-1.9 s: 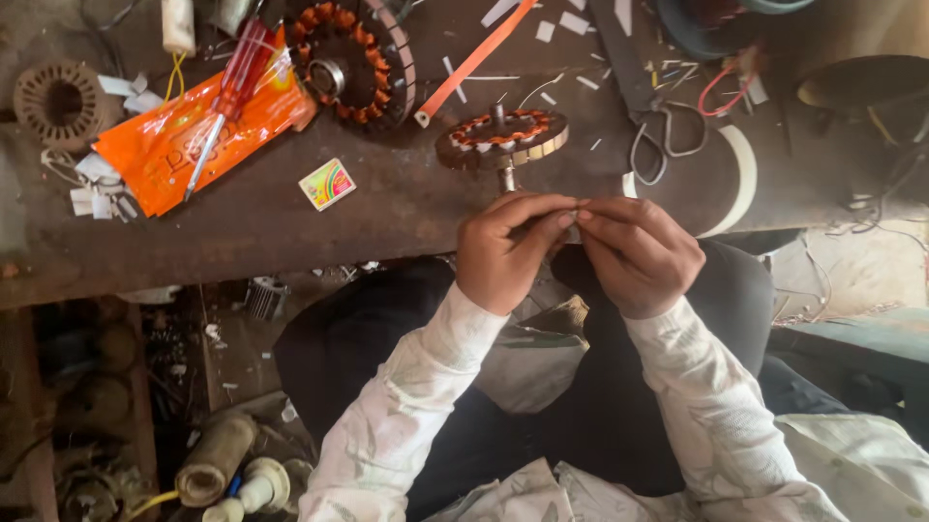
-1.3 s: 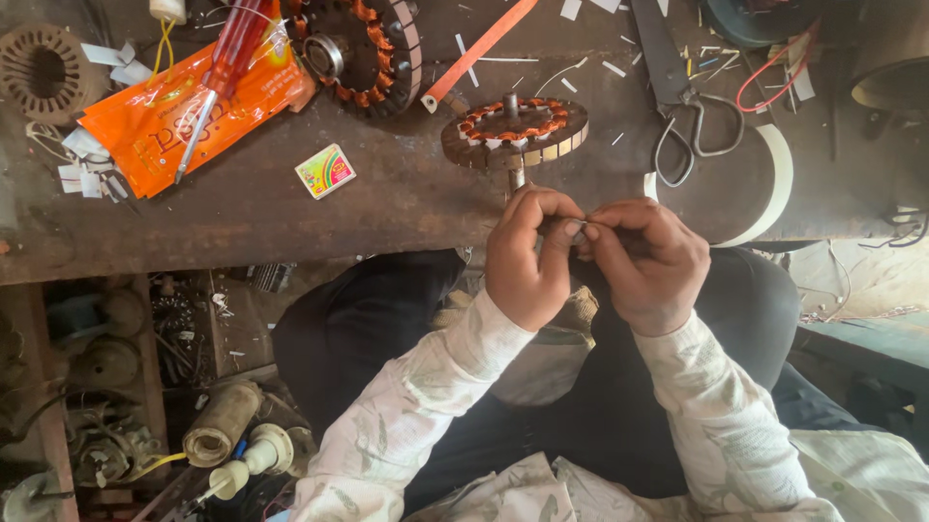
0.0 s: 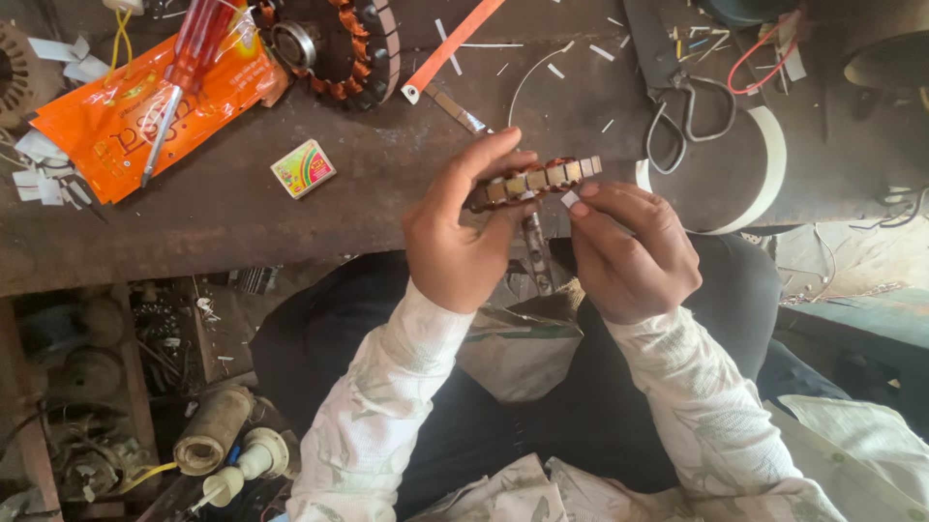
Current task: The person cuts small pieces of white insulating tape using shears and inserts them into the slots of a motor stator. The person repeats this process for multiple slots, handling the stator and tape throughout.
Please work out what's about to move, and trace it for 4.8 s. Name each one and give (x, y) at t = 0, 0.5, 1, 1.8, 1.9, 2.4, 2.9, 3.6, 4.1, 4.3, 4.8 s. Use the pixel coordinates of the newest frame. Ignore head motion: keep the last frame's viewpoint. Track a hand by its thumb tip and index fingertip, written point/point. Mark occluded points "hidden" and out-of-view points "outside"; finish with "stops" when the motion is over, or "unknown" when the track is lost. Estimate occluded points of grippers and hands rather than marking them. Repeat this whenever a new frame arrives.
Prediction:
copper-wound motor stator with shaft: (528, 183) (531, 183) (534, 181) (528, 178) (529, 174) (531, 171) (529, 167) (543, 179) (525, 219) stops
small white insulating tape piece: (570, 200) (560, 196) (567, 191) (556, 189) (557, 185) (552, 183) (548, 181) hidden hidden hidden hidden
left hand: (511, 202)/(514, 131) (529, 199)/(522, 148) (528, 201)/(531, 160) (529, 197)/(529, 158) (529, 196)/(530, 156) (518, 194)/(527, 156) (555, 197)/(522, 140) (546, 189)/(534, 160) (539, 261)/(534, 166) (541, 264)/(539, 210) (545, 257)/(540, 216)
right hand: (579, 202)/(583, 208) (571, 198)/(573, 199) (573, 189)/(585, 194) (567, 185)/(564, 183) (567, 188)/(568, 186) (571, 195)/(556, 180) (571, 180)/(575, 130) (560, 193)/(574, 164) (538, 237)/(573, 192) (534, 236)/(568, 197) (542, 252)/(574, 198)

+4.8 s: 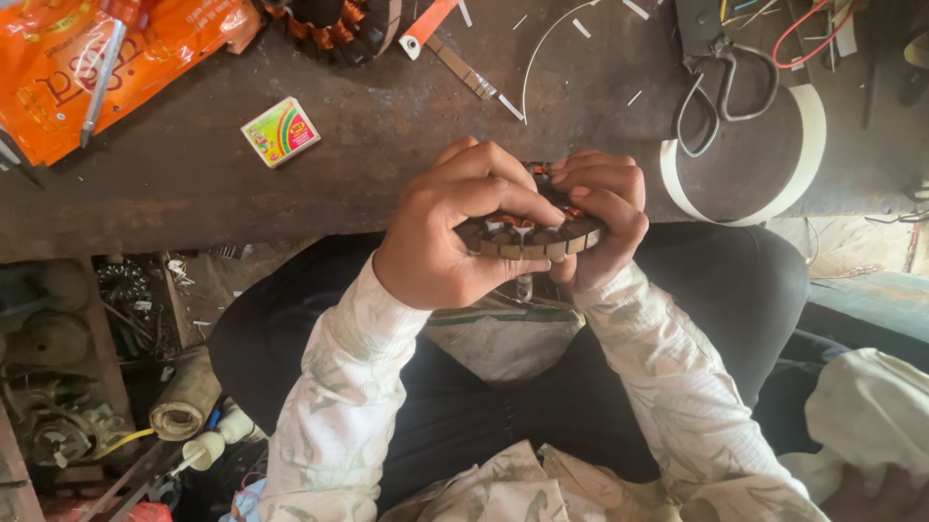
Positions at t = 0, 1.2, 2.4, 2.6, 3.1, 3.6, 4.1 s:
copper-wound motor stator with shaft: (528, 226) (506, 170) (516, 130) (461, 202) stops
long curled white insulating strip: (793, 191) (793, 191) (793, 191) (759, 179) (782, 184) (783, 151) (808, 190)
left hand: (550, 262)/(548, 218) (520, 206)/(507, 130) (482, 162)/(487, 88) (501, 157)/(531, 101) (661, 241)/(658, 224) (687, 227)/(706, 201) (695, 207)/(697, 194)
right hand: (547, 256)/(587, 198) (564, 189)/(586, 171) (612, 187)/(634, 164) (628, 173)/(627, 152) (725, 249)/(718, 235) (734, 189)/(759, 183) (629, 181)/(645, 147)

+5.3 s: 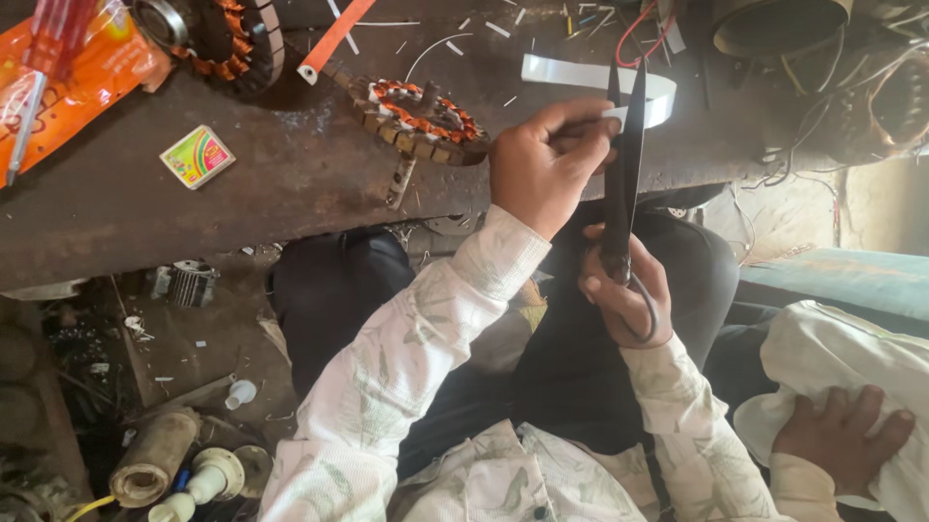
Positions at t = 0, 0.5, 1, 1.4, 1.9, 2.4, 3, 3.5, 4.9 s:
large black metal shears: (620, 215) (618, 210) (623, 213) (621, 214) (624, 204) (638, 73) (619, 38) (634, 28) (634, 28)
long curled white insulating strip: (639, 83) (657, 127) (657, 127) (657, 127) (657, 127) (657, 127) (563, 20) (597, 20) (597, 20)
small white insulating tape piece: hidden (605, 119) (616, 113) (621, 113) (619, 107) (625, 81) (617, 138) (576, 103) (563, 171)
left hand: (609, 127)/(609, 111) (598, 123)/(600, 108) (611, 119)/(605, 84) (619, 120)/(615, 104) (618, 115)/(617, 95) (612, 102)/(607, 71) (598, 147)/(609, 132) (554, 113)/(556, 85) (547, 175)/(547, 160)
right hand: (593, 284)/(590, 231) (588, 275)/(588, 229) (603, 284)/(590, 231) (592, 279)/(590, 232) (589, 269)/(599, 223) (643, 117)/(657, 68) (627, 74)/(638, 48) (609, 120)/(607, 85) (555, 189)/(569, 171)

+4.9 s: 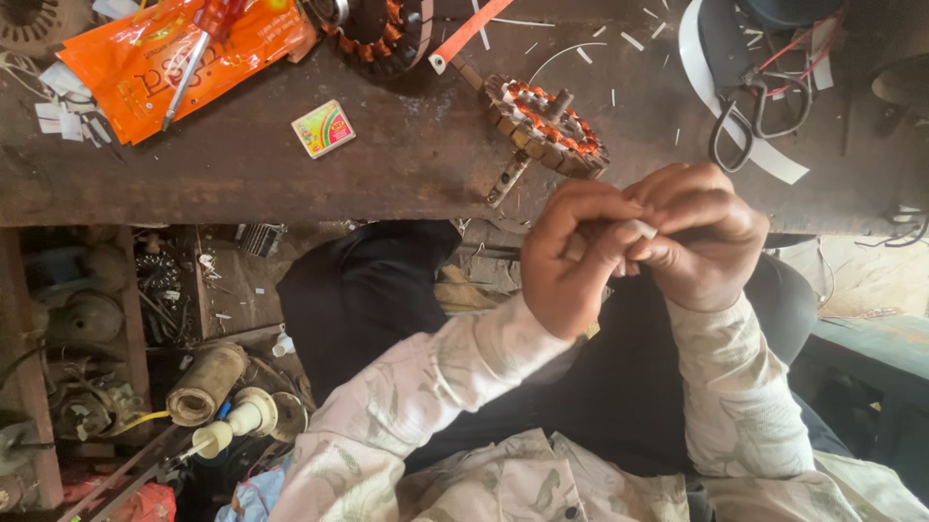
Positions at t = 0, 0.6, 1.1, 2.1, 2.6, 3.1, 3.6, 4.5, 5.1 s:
copper-wound motor stator with shaft: (546, 128) (546, 128) (546, 128) (528, 113) (616, 119) (624, 132) (621, 138) stops
small white insulating tape piece: (644, 229) (645, 223) (627, 220) hidden hidden hidden hidden hidden hidden
left hand: (628, 231)/(629, 216) (641, 233)/(624, 208) (617, 217)/(610, 214) (526, 159)/(472, 117) (560, 146)/(591, 100) (577, 136)/(621, 100) (585, 150)/(624, 114) (587, 154)/(627, 118) (587, 149)/(621, 112)
right hand: (635, 246)/(650, 228) (648, 216)/(660, 210) (625, 228)/(648, 213) (554, 201)/(566, 193) (612, 181)/(632, 165) (625, 172)/(654, 155) (614, 172)/(630, 151) (621, 169)/(630, 155) (615, 170)/(623, 153)

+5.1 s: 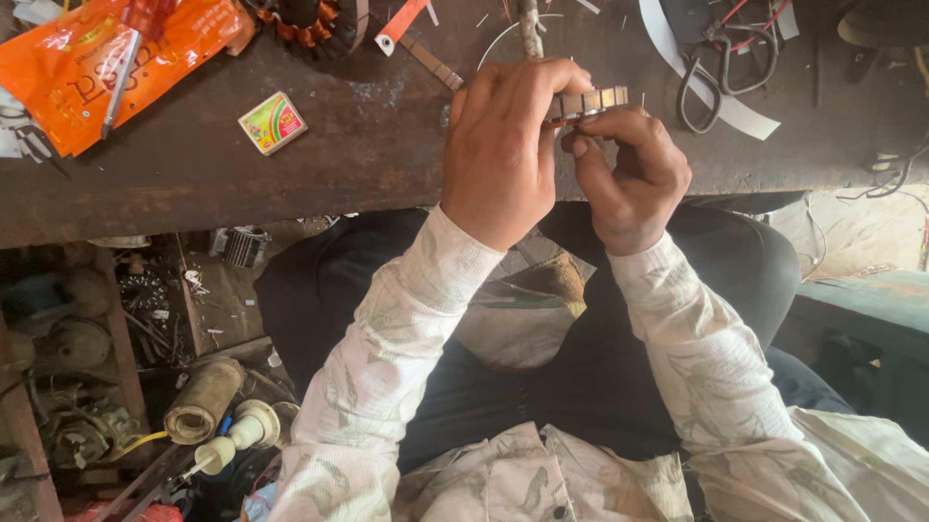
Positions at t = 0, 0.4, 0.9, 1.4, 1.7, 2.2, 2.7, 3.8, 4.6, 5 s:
copper-wound motor stator with shaft: (566, 106) (568, 98) (564, 94) (565, 99) (570, 114) (573, 116) (571, 118) (583, 115) stops
small white insulating tape piece: hidden hidden hidden hidden (617, 152) (577, 136) (586, 138) stops
left hand: (550, 123)/(575, 79) (552, 119)/(574, 82) (546, 115)/(571, 72) (546, 122)/(565, 72) (560, 134)/(562, 87) (553, 140)/(568, 91) (554, 138)/(565, 91) (567, 140)/(587, 86) (575, 150)/(581, 132) (572, 149)/(577, 135)
right hand: (585, 144)/(589, 125) (588, 137)/(592, 118) (583, 132)/(586, 117) (603, 148)/(615, 126) (613, 143)/(642, 147) (583, 145)/(582, 145) (594, 138)/(602, 143) (613, 138)/(606, 125) stops

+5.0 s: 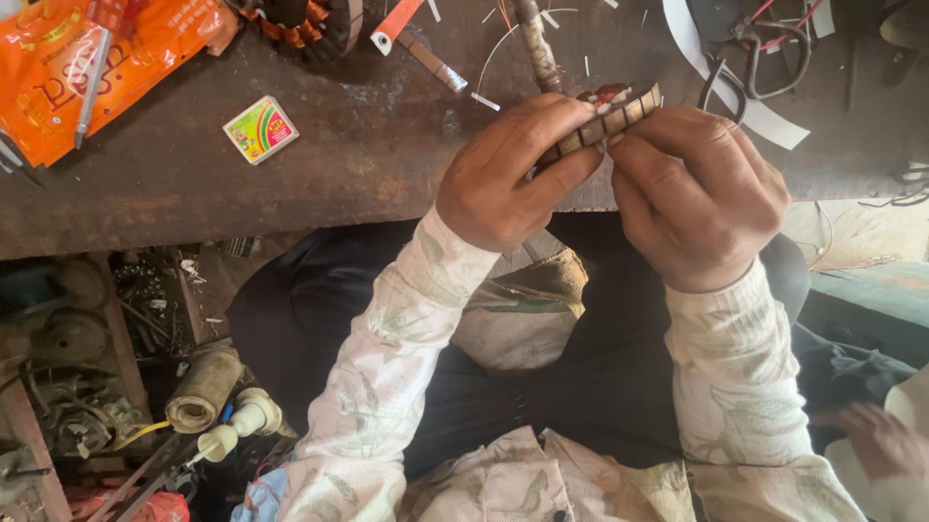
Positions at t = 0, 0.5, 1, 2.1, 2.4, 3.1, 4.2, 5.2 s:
copper-wound motor stator with shaft: (598, 128) (598, 112) (586, 135) (585, 122) (587, 122) (589, 102) (599, 113) (562, 122)
left hand: (587, 157)/(593, 143) (587, 144)/(590, 129) (600, 168)/(547, 131) (588, 138)/(540, 128) (583, 145)/(543, 134) (583, 121)/(546, 102) (606, 133)/(580, 114) (557, 135)/(543, 59)
right hand: (625, 145)/(619, 137) (626, 144)/(617, 122) (608, 162)/(650, 87) (597, 141)/(622, 109) (596, 143)/(628, 98) (618, 124)/(689, 87) (634, 149)/(666, 117) (629, 157)/(638, 126)

